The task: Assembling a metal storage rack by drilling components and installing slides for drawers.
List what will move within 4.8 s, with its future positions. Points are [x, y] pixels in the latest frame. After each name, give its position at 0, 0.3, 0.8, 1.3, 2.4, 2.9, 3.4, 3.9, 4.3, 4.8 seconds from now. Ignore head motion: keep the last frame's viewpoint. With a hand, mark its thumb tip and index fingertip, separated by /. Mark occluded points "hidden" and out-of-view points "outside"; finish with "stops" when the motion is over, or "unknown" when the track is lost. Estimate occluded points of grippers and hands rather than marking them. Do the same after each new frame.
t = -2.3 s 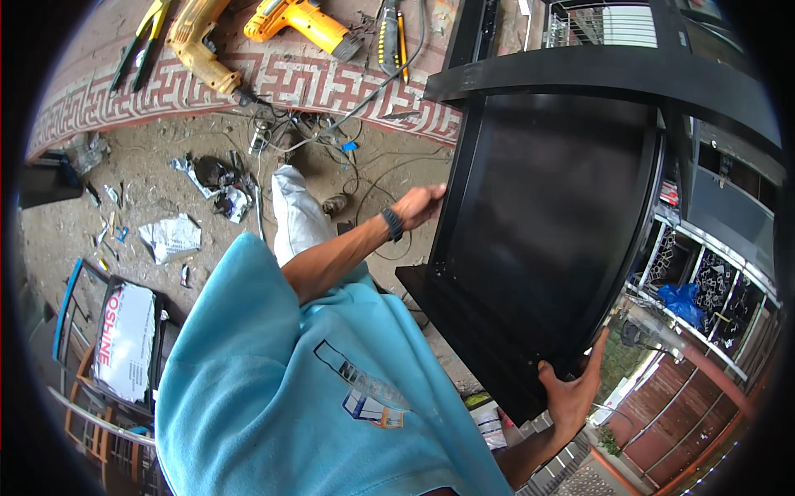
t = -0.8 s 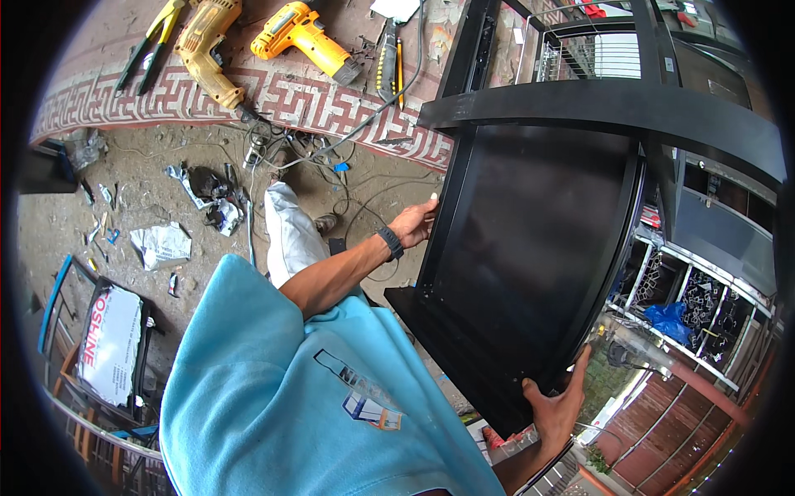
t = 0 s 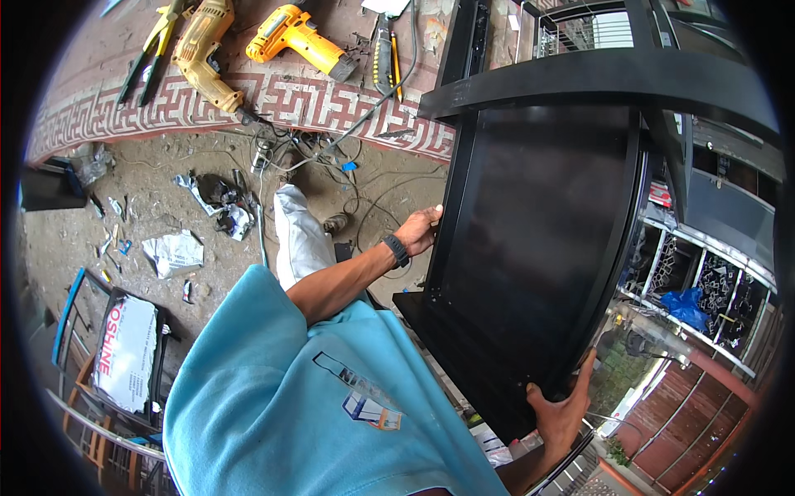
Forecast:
black metal drawer tray: [534, 254] [527, 255] [498, 305] [412, 135] [115, 70] [103, 48] stops
metal drawer slide rail: hidden hidden [463, 153] [463, 153] [463, 153] [463, 153] [456, 140] [450, 129] [455, 135] [452, 138]
left hand: [439, 207]/[450, 211] [434, 225]/[445, 229] [448, 283]/[453, 290] [289, 183]/[313, 166] [71, 82]/[68, 88] unknown
right hand: [537, 393]/[595, 348] [523, 411]/[579, 370] [494, 454]/[537, 429] [536, 388]/[595, 320] [114, 120]/[140, 87] [433, 170]/[444, 172] [429, 144]/[460, 140] [433, 126]/[458, 127] [436, 132]/[458, 128] [434, 133]/[455, 128]

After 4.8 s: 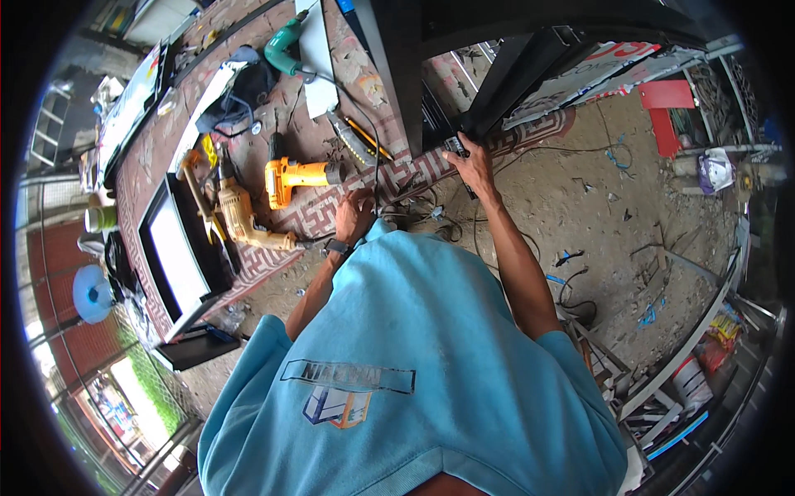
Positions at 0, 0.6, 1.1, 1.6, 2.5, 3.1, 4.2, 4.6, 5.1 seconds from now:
metal drawer slide rail: [456, 149] [458, 154] [470, 170] [472, 181] hidden hidden [465, 160] stops
left hand: [371, 201]/[370, 193] [384, 151]/[380, 142] [432, 103]/[409, 80] [436, 105]/[408, 75] [436, 110]/[410, 80] [436, 113]/[412, 84] [439, 126]/[423, 100] [440, 130]/[422, 100] [435, 133]/[425, 102]
right hand: [443, 153]/[459, 133] [445, 155]/[462, 133] [462, 166]/[470, 155] [468, 173]/[476, 163] [466, 165]/[474, 136] [467, 171]/[484, 150] [469, 188]/[488, 169] stops

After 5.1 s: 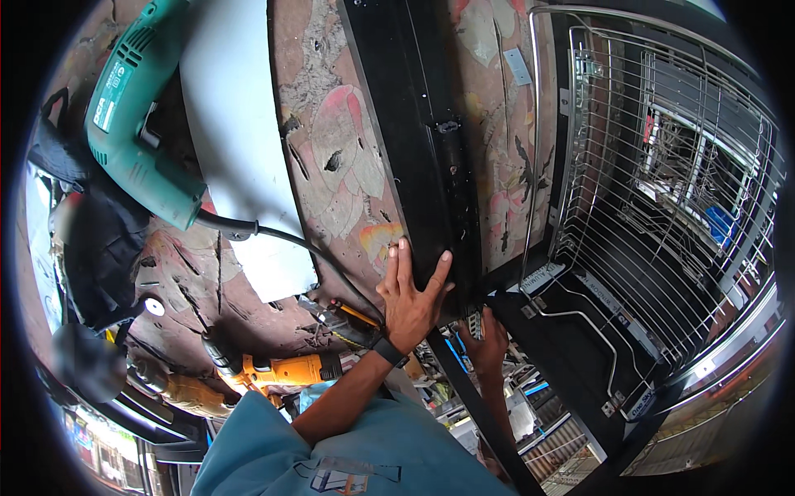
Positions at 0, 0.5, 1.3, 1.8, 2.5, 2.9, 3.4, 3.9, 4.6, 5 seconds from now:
metal drawer slide rail: [473, 324] [470, 326] [469, 341] [463, 299] [462, 302] [462, 302] [461, 305] stops
left hand: [445, 287]/[449, 255] [454, 286]/[450, 252] [464, 253]/[444, 211] [420, 194]/[429, 160] [427, 194]/[392, 141] [430, 199]/[396, 149] [441, 236]/[416, 184] [443, 245]/[418, 190] [404, 195]/[411, 162] [418, 211]/[423, 181]
right hand: [459, 325]/[484, 307] [458, 324]/[481, 306] [462, 303]/[473, 291] [454, 287]/[476, 259] [450, 295]/[473, 264] [449, 294]/[470, 263] [448, 310]/[460, 297] stops

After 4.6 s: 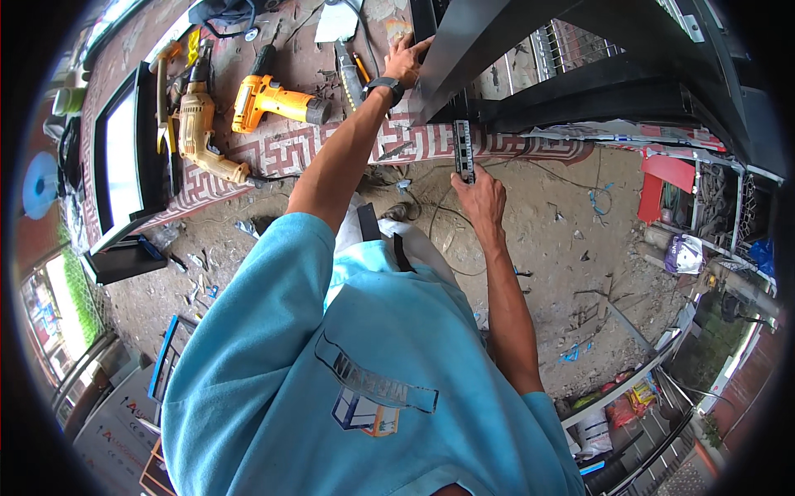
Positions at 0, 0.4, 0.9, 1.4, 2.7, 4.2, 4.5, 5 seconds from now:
right hand: [456, 177]/[469, 175] [455, 176]/[470, 177] [458, 176]/[471, 177] [458, 175]/[472, 177] [310, 132]/[317, 105] [316, 49]/[338, 26] outside [253, 56]/outside

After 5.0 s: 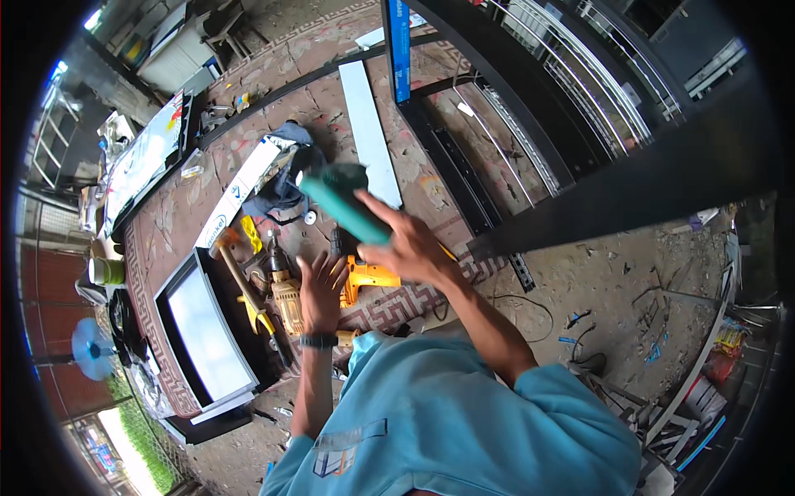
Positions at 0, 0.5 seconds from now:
green corded drill: [342, 198] [521, 368]
left hand: [298, 261]/[326, 249] [510, 306]/[512, 316]
right hand: [369, 256]/[366, 194] [506, 396]/[540, 348]

